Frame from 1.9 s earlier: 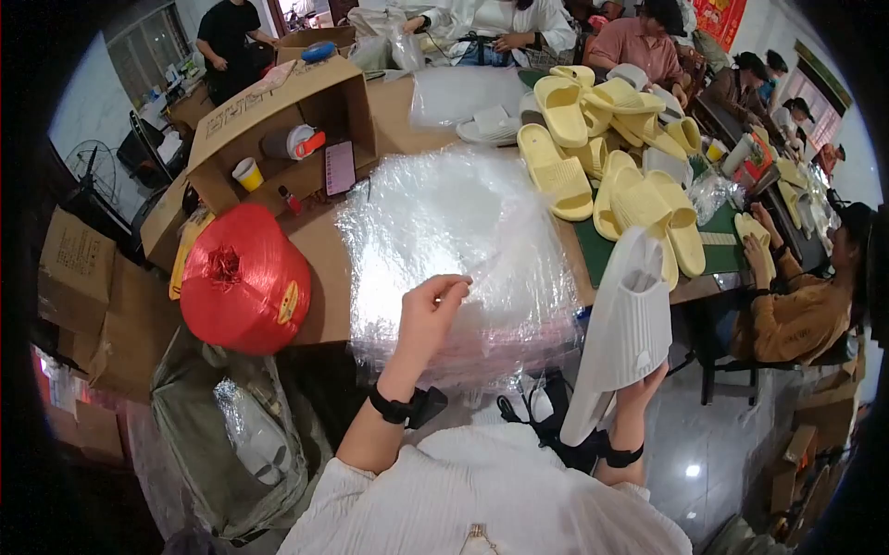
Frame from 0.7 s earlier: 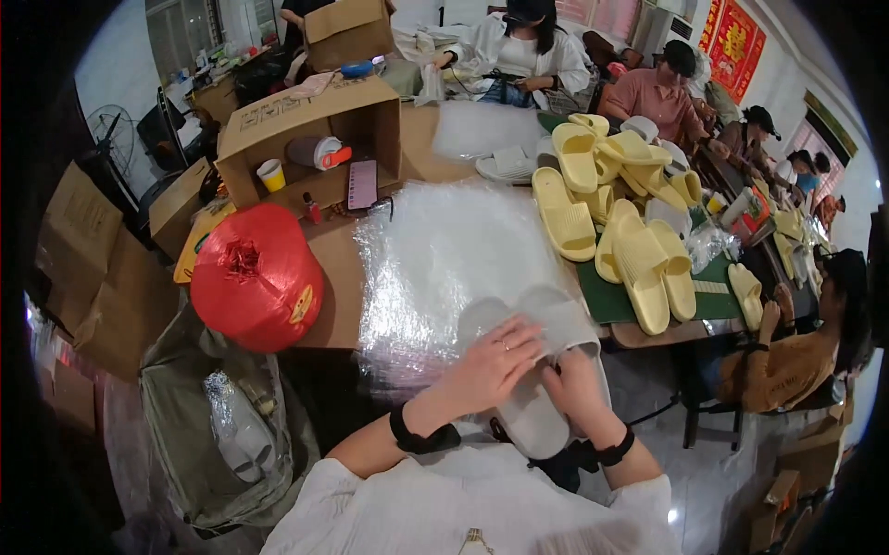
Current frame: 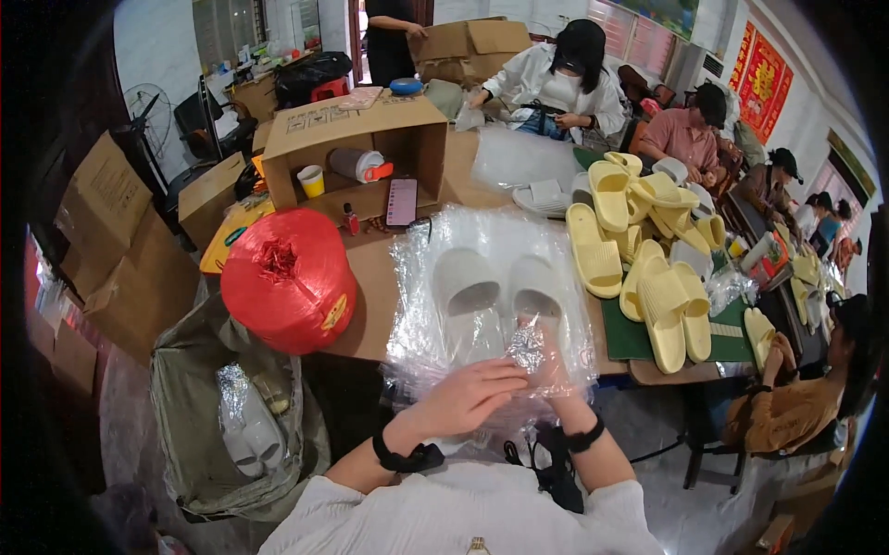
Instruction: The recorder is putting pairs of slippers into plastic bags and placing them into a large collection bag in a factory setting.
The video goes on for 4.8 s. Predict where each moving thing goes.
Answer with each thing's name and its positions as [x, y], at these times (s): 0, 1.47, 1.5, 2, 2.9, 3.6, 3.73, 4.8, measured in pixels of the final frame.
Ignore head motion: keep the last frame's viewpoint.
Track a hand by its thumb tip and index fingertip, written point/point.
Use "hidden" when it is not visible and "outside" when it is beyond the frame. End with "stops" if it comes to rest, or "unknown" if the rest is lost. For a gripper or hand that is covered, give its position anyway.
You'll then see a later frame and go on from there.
pair of light grey slippers: [503, 308] [478, 294] [478, 293] [478, 289] [476, 308] [446, 263] [380, 230] [256, 423]
clear plastic bag: [500, 316] [479, 312] [479, 311] [478, 306] [474, 321] [453, 285] [397, 256] [255, 419]
left hand: [507, 399]/[524, 382] [434, 350]/[439, 326] [434, 350]/[438, 326] [435, 347]/[439, 325] [437, 352]/[449, 344] [450, 373]/[445, 344] [407, 334]/[395, 312] [494, 366]/[494, 325]
right hand: [513, 352]/[520, 324] [510, 366]/[524, 338] [510, 366]/[525, 338] [517, 350]/[533, 340] [543, 367]/[552, 348] [511, 394]/[524, 352] [546, 384]/[551, 356] [658, 329]/[677, 321]

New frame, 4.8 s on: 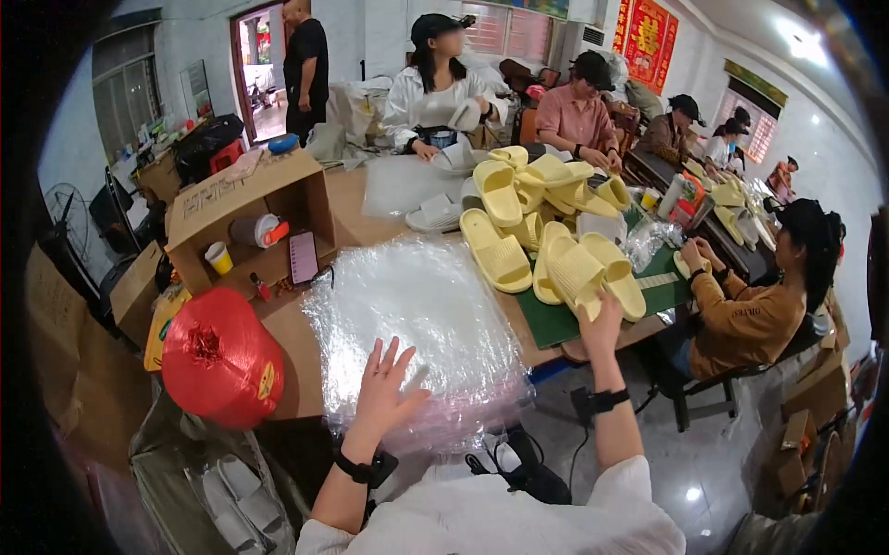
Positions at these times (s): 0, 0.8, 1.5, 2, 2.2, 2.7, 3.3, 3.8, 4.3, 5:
pair of yellow slippers: [593, 275] [583, 259] [443, 334] [480, 347] [536, 358] [585, 371] [564, 385] [581, 374] [578, 376] [497, 396]
clear plastic bag: [421, 337] [421, 337] [421, 337] [421, 337] [421, 337] [421, 337] [415, 347] [453, 343] [458, 357] [448, 346]
left hand: [425, 392]/[412, 354] [431, 395]/[416, 359] [432, 397]/[411, 361] [436, 402]/[415, 360] [436, 409]/[414, 359] [417, 411]/[402, 360] [421, 391]/[420, 375] [404, 352]/[412, 346] [411, 361]/[418, 356] [423, 365]/[427, 348]
right hand: [583, 306]/[600, 292] [593, 270]/[598, 255] [443, 340]/[457, 329] [488, 346]/[497, 347] [550, 365]/[552, 361] [587, 379]/[581, 373] [565, 386]/[562, 374] [578, 387]/[589, 375] [562, 387]/[581, 367] [519, 405]/[524, 398]

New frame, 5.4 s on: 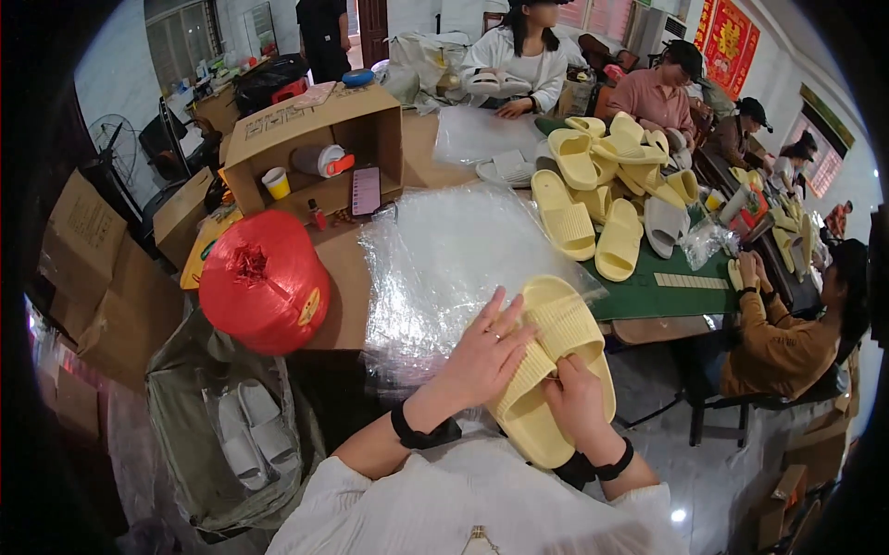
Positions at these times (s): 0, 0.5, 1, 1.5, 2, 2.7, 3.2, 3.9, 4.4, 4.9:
pair of yellow slippers: [549, 364] [484, 287] [477, 292] [479, 297] [486, 289] [536, 288] [308, 248] [229, 393] stops
clear plastic bag: [521, 298] [485, 292] [481, 311] [480, 310] [486, 303] [533, 302] [319, 267] [229, 392] stops
pair of yellow slippers: hidden hidden hidden hidden hidden [652, 296] [652, 296] [652, 296] [652, 296] [648, 272]
left hand: [518, 347]/[528, 322] [514, 384]/[543, 364] [439, 359]/[450, 340] [441, 332]/[425, 322] [471, 336]/[461, 314] [483, 357]/[473, 318] [348, 325]/[314, 304] [361, 315]/[351, 300] [486, 335]/[481, 292] [480, 335]/[471, 297]
right hand: [547, 382]/[555, 373] [499, 311]/[504, 288] [497, 369]/[487, 336] [528, 329]/[547, 304] [537, 336]/[557, 313] [543, 344]/[545, 326] [565, 325]/[555, 321] [598, 317]/[596, 323] [607, 310]/[610, 309] [629, 286]/[645, 275]

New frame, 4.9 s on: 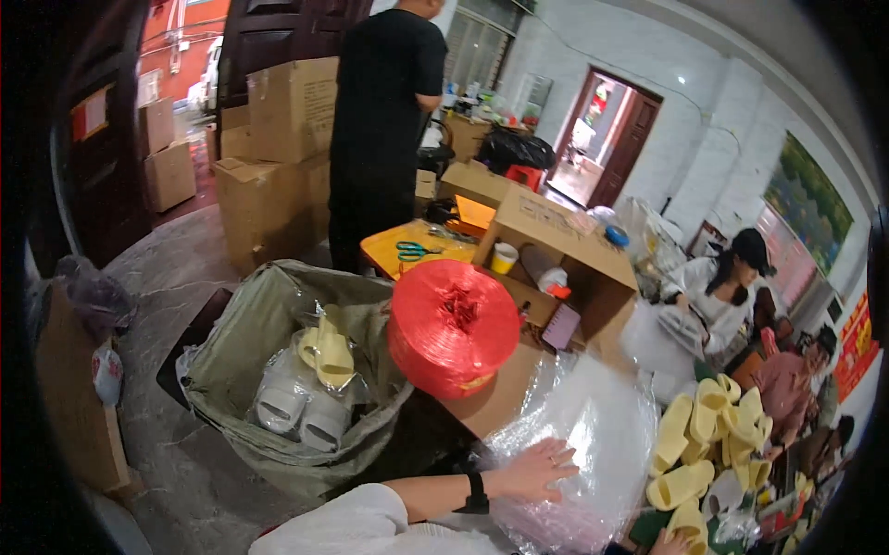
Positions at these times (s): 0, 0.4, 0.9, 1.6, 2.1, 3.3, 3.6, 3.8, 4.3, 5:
pair of yellow slippers: [688, 529] [703, 517] [721, 501] [675, 416] [623, 410] [614, 428] [605, 424] [601, 426] [560, 422] [588, 427]
left hand: [558, 494]/[575, 464] [569, 504]/[586, 477] [550, 500]/[569, 471] [561, 493]/[577, 462] [580, 512]/[590, 484] [562, 506]/[578, 476] [560, 500]/[571, 472] [560, 499]/[571, 470] [578, 481]/[583, 454] [574, 493]/[586, 464]
right hand: [666, 531]/[682, 530] [666, 534]/[676, 528] [695, 518]/[711, 520] [661, 448]/[690, 434] [617, 447]/[641, 435] [620, 470]/[638, 453] [585, 461]/[612, 444] [581, 464]/[609, 447] [535, 459]/[555, 438] [583, 438]/[595, 433]

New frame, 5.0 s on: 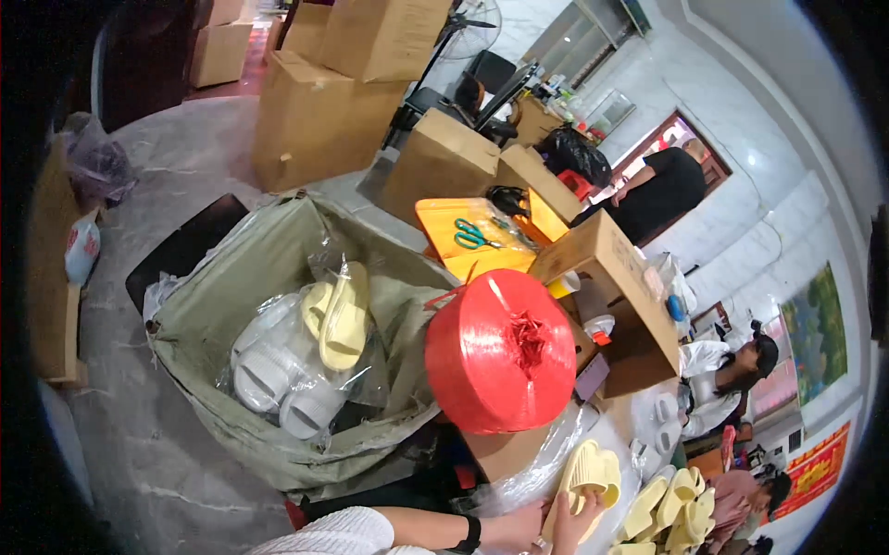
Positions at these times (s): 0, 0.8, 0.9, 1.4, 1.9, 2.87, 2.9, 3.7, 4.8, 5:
pair of yellow slippers: [585, 488] [577, 487] [576, 489] [579, 487] [579, 490] [572, 522] [573, 522] [577, 499] outside [587, 546]
left hand: [539, 538]/[560, 514] [552, 293]/[544, 236] [543, 284]/[532, 231] [560, 500]/[582, 465] [546, 501]/[565, 466] [541, 504]/[554, 474] [541, 505]/[554, 475] [534, 511]/[549, 488] stops
right hand: [572, 494]/[583, 491] [540, 489]/[565, 487] [540, 489]/[565, 488] [542, 490]/[564, 488] [564, 498]/[581, 493] [579, 529]/[584, 527] [578, 528]/[583, 527] [579, 496]/[586, 501] outside outside

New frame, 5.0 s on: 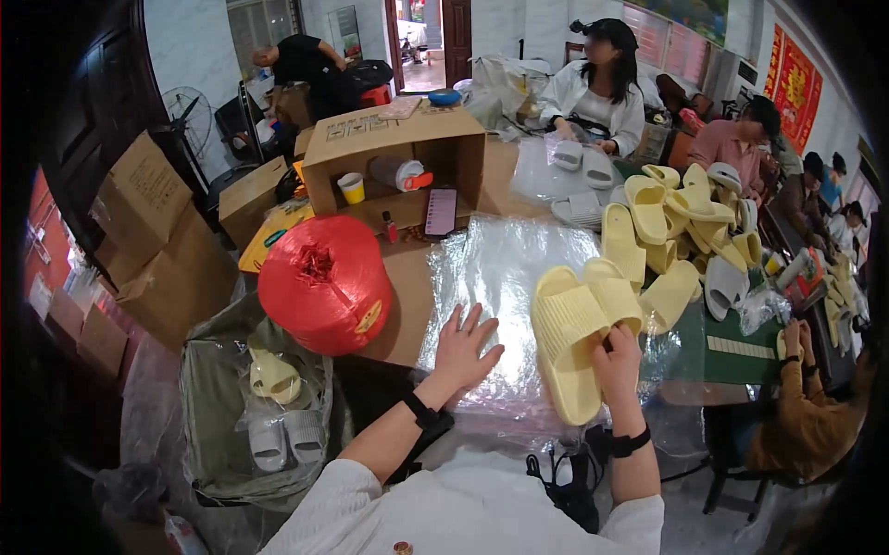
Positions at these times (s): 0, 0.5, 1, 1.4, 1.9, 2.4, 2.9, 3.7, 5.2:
pair of yellow slippers: [583, 336] [538, 341] [550, 347] [543, 332] [727, 420] [704, 437] [686, 419] [650, 408] [554, 355]
clear plastic bag: [632, 382] [632, 382] [632, 382] [632, 382] [632, 382] [615, 390] [531, 330] [525, 335] [561, 345]
left hand: [500, 350]/[494, 322] [492, 343]/[477, 308] [503, 347]/[483, 307] [482, 342]/[471, 306] [553, 393]/[561, 353] [575, 401]/[589, 395] [477, 318]/[490, 314] [518, 379]/[532, 348] [559, 400]/[583, 383]
right hand: [601, 343]/[604, 338] [560, 363]/[564, 337] [605, 370]/[613, 351] [541, 330]/[552, 330] [712, 420]/[733, 412] [683, 433]/[708, 425] [681, 425]/[700, 418] [664, 422]/[682, 399] [552, 369]/[558, 361]

